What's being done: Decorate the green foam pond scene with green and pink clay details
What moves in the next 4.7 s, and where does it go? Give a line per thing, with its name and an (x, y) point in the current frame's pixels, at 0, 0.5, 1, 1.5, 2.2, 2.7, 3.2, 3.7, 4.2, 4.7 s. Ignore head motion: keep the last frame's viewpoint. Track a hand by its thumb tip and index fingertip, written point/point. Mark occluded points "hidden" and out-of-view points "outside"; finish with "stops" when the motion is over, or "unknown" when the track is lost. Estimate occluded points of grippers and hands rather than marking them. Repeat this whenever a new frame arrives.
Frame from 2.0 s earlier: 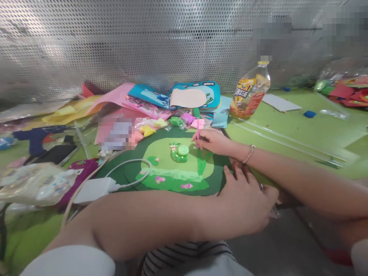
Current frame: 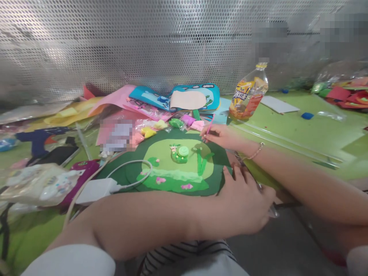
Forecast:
right hand: (205, 136)/(202, 137) (209, 143)/(201, 147) unknown

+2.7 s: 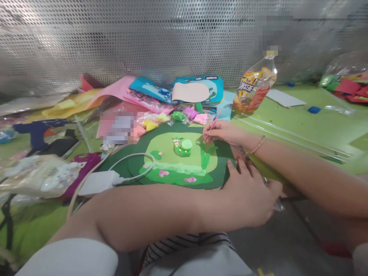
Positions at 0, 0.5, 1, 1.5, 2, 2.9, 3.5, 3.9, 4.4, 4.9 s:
pink clay sculpting tool: (212, 126) (212, 126) (213, 124) (212, 126) hidden hidden hidden hidden hidden (210, 137)
right hand: (203, 136)/(205, 137) (203, 136)/(204, 138) (205, 134)/(206, 134) (205, 137)/(205, 138) (213, 133)/(207, 137) (216, 139)/(202, 143) (216, 140)/(201, 143) (217, 139)/(202, 144) (216, 138)/(202, 143) (213, 132)/(203, 131)

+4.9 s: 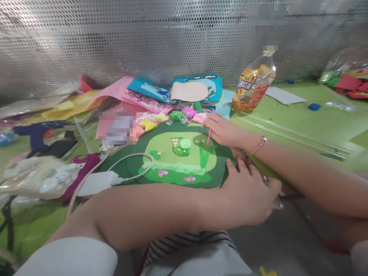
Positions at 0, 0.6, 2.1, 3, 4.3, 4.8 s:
right hand: (211, 131)/(202, 130) (202, 133)/(204, 129) (202, 132)/(203, 128) (204, 133)/(207, 132) (207, 132)/(211, 133) (205, 139)/(210, 141)

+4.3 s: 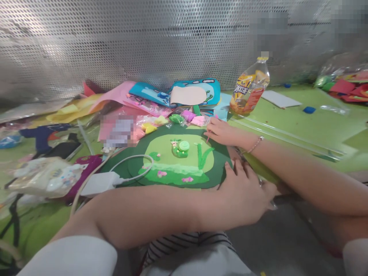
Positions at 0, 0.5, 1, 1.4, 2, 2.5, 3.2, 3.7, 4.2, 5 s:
pink clay sculpting tool: hidden (206, 145) (207, 153) (206, 152) (206, 153) (206, 153) (208, 151) (205, 147) stops
right hand: (205, 134)/(209, 135) (203, 142)/(208, 143) (207, 157)/(210, 153) (206, 156)/(210, 153) (206, 157)/(210, 153) (206, 158)/(211, 153) (208, 155)/(213, 150) (206, 147)/(208, 146) stops

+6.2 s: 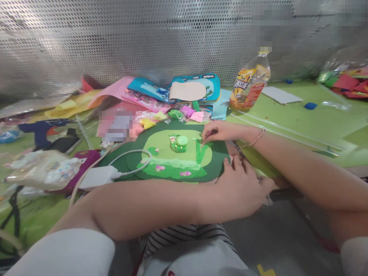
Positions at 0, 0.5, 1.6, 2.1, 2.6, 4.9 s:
small clear plastic clay bag: (269, 200) (268, 200) (267, 200) (239, 162) (215, 130) (208, 122)
left hand: (260, 193)/(258, 179) (259, 194)/(260, 177) (258, 194)/(257, 176) (256, 177)/(262, 168) (210, 131)/(209, 120) (207, 125)/(205, 116)
right hand: (206, 142)/(206, 143) (206, 134)/(207, 136) (206, 135)/(206, 136) (206, 126)/(214, 134) (209, 126)/(208, 130) (209, 114)/(208, 116)

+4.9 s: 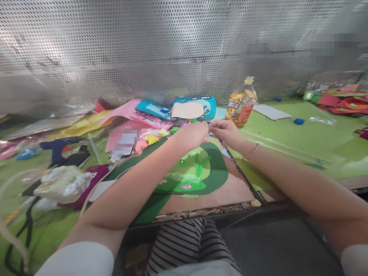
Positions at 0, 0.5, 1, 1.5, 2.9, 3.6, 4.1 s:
pink clay sculpting tool: hidden (218, 137) (215, 141) (214, 146) (216, 146) (217, 150) (216, 151)
small clear plastic clay bag: (206, 138) (216, 159) hidden hidden hidden hidden hidden
left hand: (206, 141)/(204, 133) (212, 158)/(207, 158) (240, 218)/(246, 198) (249, 213)/(250, 185) (256, 219)/(260, 195) (258, 220)/(260, 195) (256, 217)/(258, 199)
right hand: (207, 131)/(206, 133) (209, 131)/(206, 132) (205, 139)/(206, 137) (202, 141)/(203, 142) (200, 142)/(201, 141) (201, 145)/(199, 141) (202, 146)/(200, 142)

